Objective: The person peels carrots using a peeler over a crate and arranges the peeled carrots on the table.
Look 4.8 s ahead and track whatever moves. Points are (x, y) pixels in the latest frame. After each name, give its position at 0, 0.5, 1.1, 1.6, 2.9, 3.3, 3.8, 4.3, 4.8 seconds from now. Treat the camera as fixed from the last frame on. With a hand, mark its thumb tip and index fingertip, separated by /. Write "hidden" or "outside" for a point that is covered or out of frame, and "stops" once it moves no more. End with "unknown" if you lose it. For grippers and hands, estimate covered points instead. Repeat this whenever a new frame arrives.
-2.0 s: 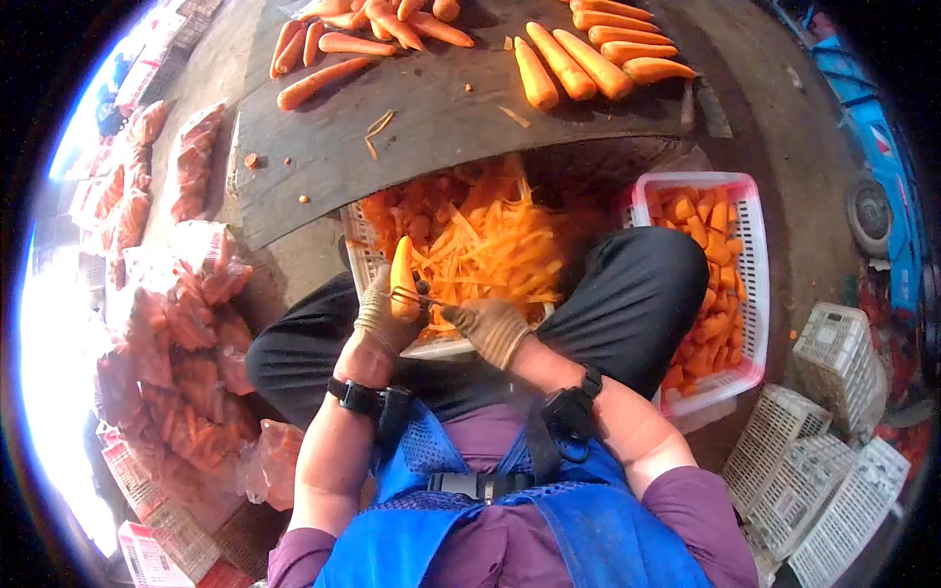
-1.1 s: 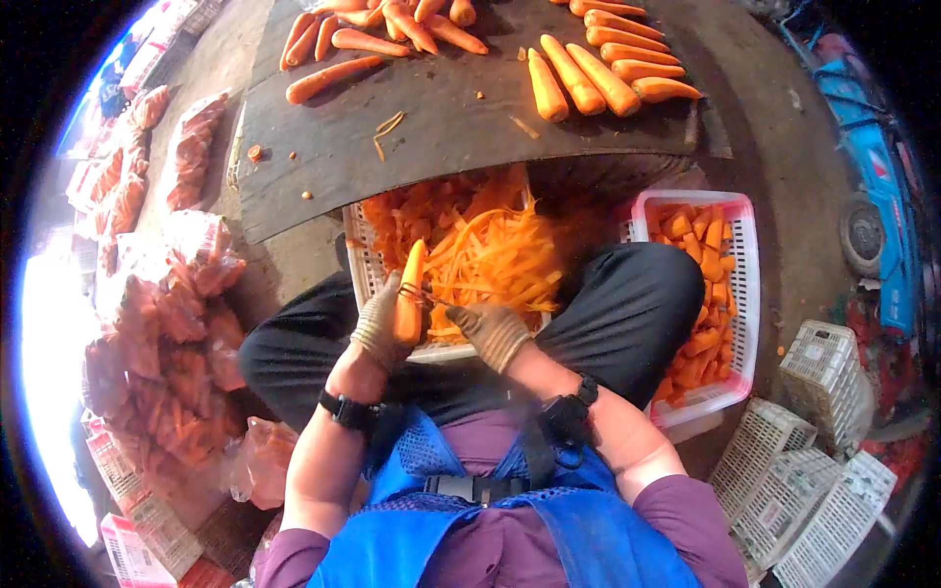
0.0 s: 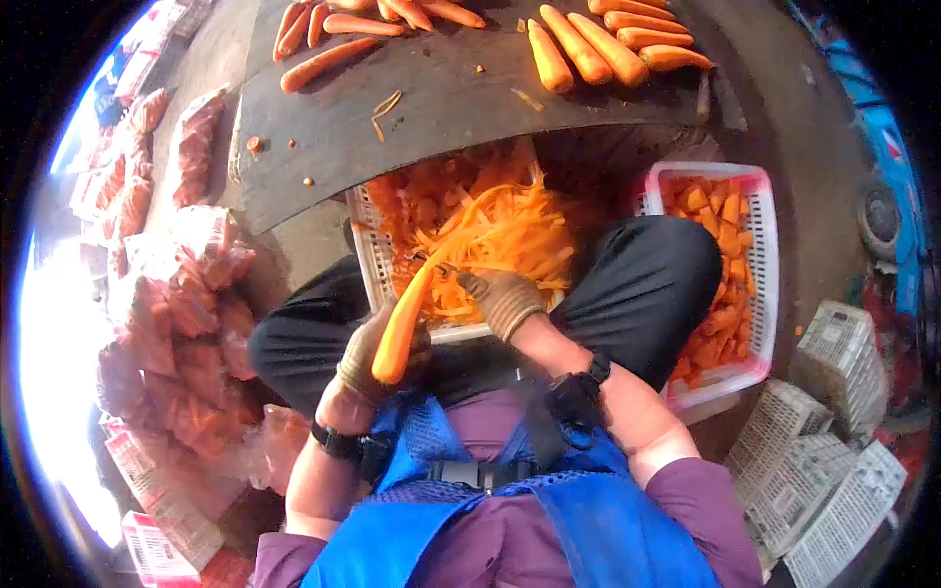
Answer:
metal vegetable peeler: (450, 270) (434, 247) (454, 252) (451, 256) (445, 262) (422, 289) (417, 299) (453, 277) (420, 297)
slim carrot: (401, 325) (377, 220) (524, 53) (533, 59) stops
long carrot: (325, 62) (325, 62) (325, 62) (335, 57) (391, 265) (400, 266) (404, 268) (395, 355) (395, 273)
left hand: (389, 297)/(419, 314) (367, 201)/(391, 214) (539, 56)/(526, 62) (329, 67)/(314, 54) (367, 258)/(398, 263) (377, 254)/(403, 254) (388, 253)/(413, 250) (380, 327)/(412, 349) (388, 262)/(408, 264)
right hand: (460, 275)/(482, 289) (469, 268)/(475, 288) (481, 267)/(485, 300) (471, 275)/(474, 305) (466, 288)/(483, 307) (446, 307)/(473, 316) (435, 311)/(467, 322) (457, 277)/(478, 288) (446, 309)/(472, 318)

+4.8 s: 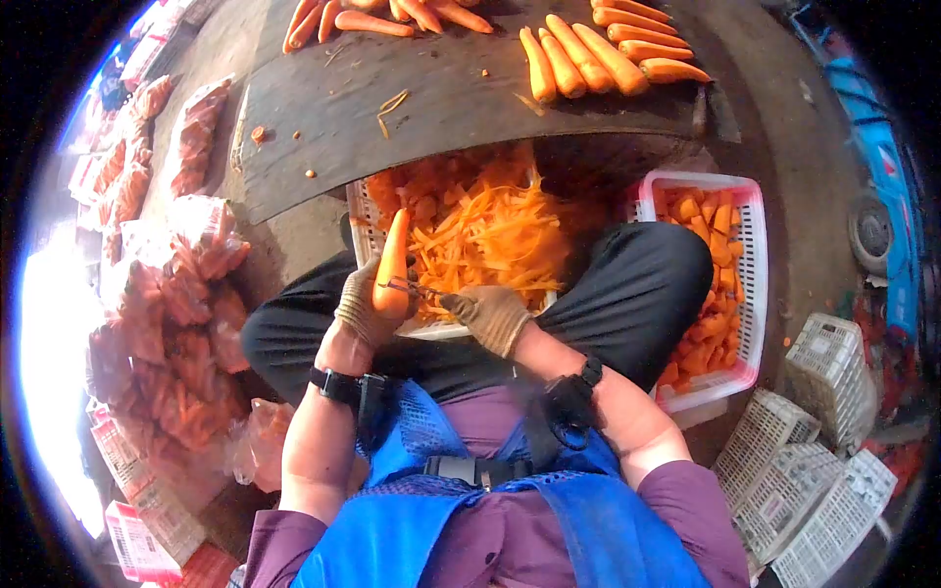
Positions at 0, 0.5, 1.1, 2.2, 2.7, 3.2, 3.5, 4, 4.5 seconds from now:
metal vegetable peeler: (418, 290) (430, 271) (416, 288) (414, 286) (416, 290) (417, 274) (413, 286) (417, 291) (422, 279)
long carrot: (393, 266) (413, 304) (390, 284) (386, 285) (403, 268) (371, 314) (389, 272) (401, 293) (387, 294)
left hand: (387, 254)/(407, 258) (401, 277)/(428, 296) (381, 263)/(407, 273) (372, 265)/(402, 274) (393, 244)/(416, 254) (353, 286)/(391, 300) (375, 248)/(399, 254) (392, 271)/(419, 281) (369, 267)/(402, 279)
right hand: (443, 301)/(467, 313) (451, 279)/(471, 291) (441, 299)/(467, 312) (441, 299)/(467, 313) (441, 298)/(464, 308) (442, 281)/(468, 298) (441, 297)/(466, 311) (437, 305)/(459, 310) (447, 291)/(471, 311)

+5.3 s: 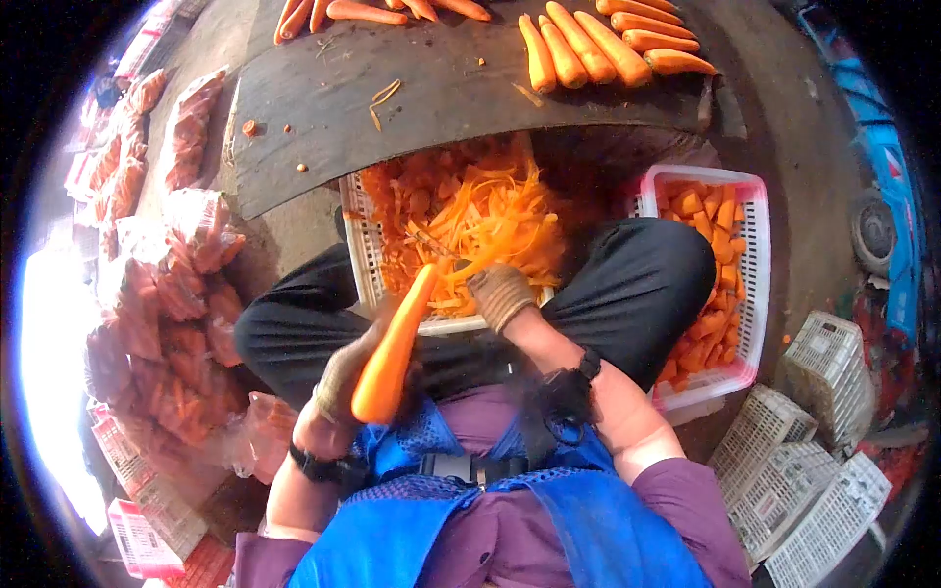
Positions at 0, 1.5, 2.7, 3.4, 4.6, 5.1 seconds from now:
metal vegetable peeler: (438, 250) (419, 260) (421, 257) (408, 286) (410, 278) (422, 258)
long carrot: (393, 348) (381, 343) (379, 348) (390, 258) (395, 252) (390, 342)
left hand: (376, 316)/(412, 337) (356, 318)/(399, 347) (365, 332)/(398, 354) (380, 235)/(400, 245) (388, 236)/(406, 244) (374, 317)/(407, 337)
right hand: (455, 268)/(475, 277) (443, 271)/(458, 285) (448, 269)/(463, 286) (436, 300)/(460, 312) (437, 294)/(460, 308) (448, 269)/(466, 281)

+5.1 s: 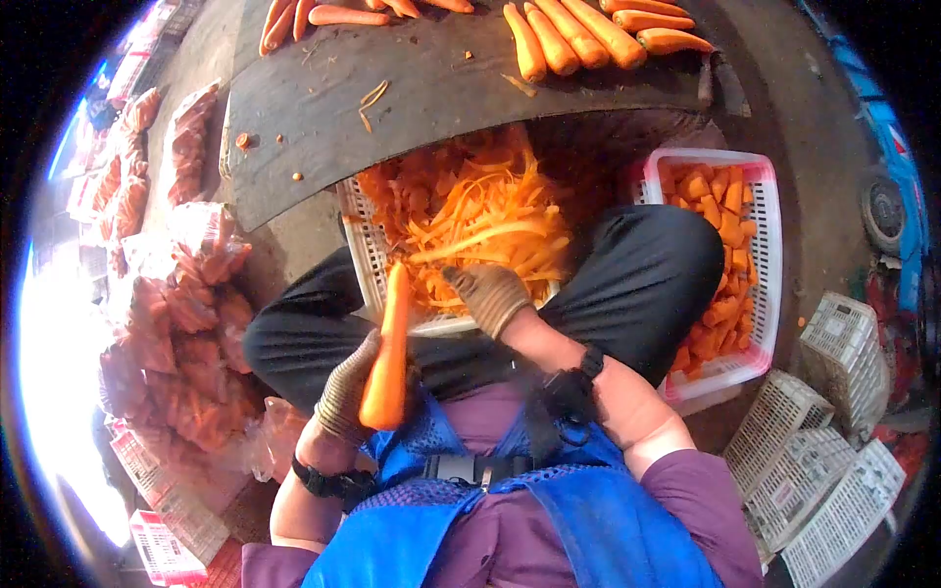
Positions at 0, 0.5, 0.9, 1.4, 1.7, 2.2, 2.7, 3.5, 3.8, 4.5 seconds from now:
metal vegetable peeler: (421, 260) (406, 287) (406, 292) (412, 251) (409, 282) (409, 293) (420, 250) (433, 246) (440, 257) (441, 242)
long carrot: (390, 350) (382, 278) (394, 260) (382, 340) (381, 284) (395, 265) (375, 365) (377, 317) (392, 321) (367, 114)
left hand: (371, 326)/(406, 344) (366, 262)/(392, 266) (380, 252)/(401, 257) (361, 324)/(394, 339) (361, 269)/(391, 276) (383, 246)/(412, 253) (353, 348)/(399, 363) (352, 297)/(385, 300) (381, 306)/(411, 313) (380, 117)/(378, 96)
right hand: (446, 271)/(467, 280) (435, 297)/(462, 310) (433, 303)/(461, 310) (443, 267)/(466, 287) (435, 295)/(463, 308) (435, 303)/(457, 307) (447, 265)/(467, 279) (457, 268)/(476, 290) (452, 276)/(468, 293) (469, 260)/(466, 294)

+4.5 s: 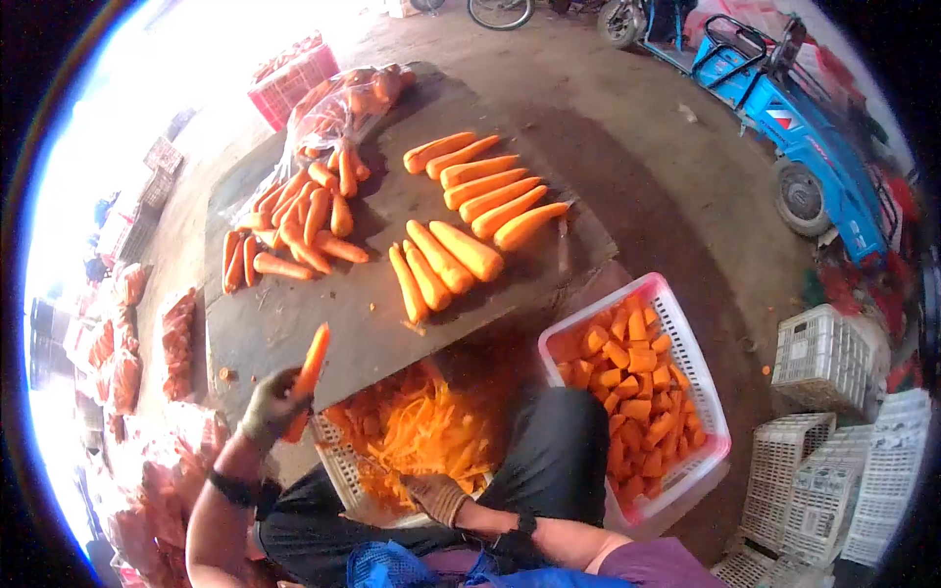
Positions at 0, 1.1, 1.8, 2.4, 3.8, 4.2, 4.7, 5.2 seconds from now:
metal vegetable peeler: (382, 466) (401, 447) (388, 460) (385, 467) (390, 480) (368, 501) (369, 508) (367, 499)
long carrot: (307, 381) (440, 207) stops
short carrot: (341, 248) (343, 251) (272, 387) (349, 508) (369, 547) (356, 506) (365, 493) (357, 520)
left hand: (312, 397)/(308, 374) (330, 249)/(331, 242) (252, 383)/(261, 376) (315, 502)/(339, 498) (343, 533)/(374, 543) (333, 497)/(356, 498) (344, 484)/(366, 487) (337, 510)/(360, 511)
right hand: (403, 477)/(412, 498) (415, 458)/(421, 482) (407, 473)/(418, 489) (405, 482)/(416, 501) (399, 489)/(421, 489) (386, 509)/(413, 514) stops

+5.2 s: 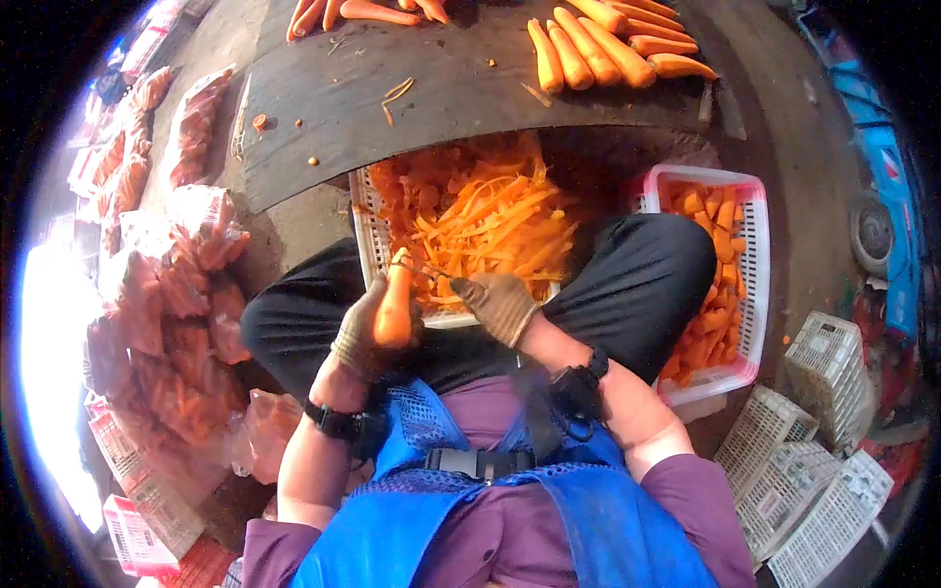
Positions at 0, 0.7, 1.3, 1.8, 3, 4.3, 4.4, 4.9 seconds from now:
metal vegetable peeler: (426, 269) (428, 292) (425, 273) (421, 277) (426, 279) (419, 286) (419, 294) (434, 259)
short carrot: (394, 301) (416, 283) (393, 289) (411, 264) (419, 285) (411, 265) (413, 274) (397, 304)
left hand: (385, 274)/(414, 283) (404, 256)/(430, 267) (380, 261)/(409, 268) (399, 238)/(426, 238) (410, 266)/(432, 269) (399, 250)/(426, 251) (401, 250)/(428, 261) (383, 277)/(414, 292)
right hand: (451, 283)/(476, 302) (450, 297)/(466, 301) (454, 286)/(476, 302) (451, 290)/(471, 301) (452, 292)/(467, 303) (444, 300)/(463, 305) (443, 306)/(465, 309) (459, 274)/(476, 294)

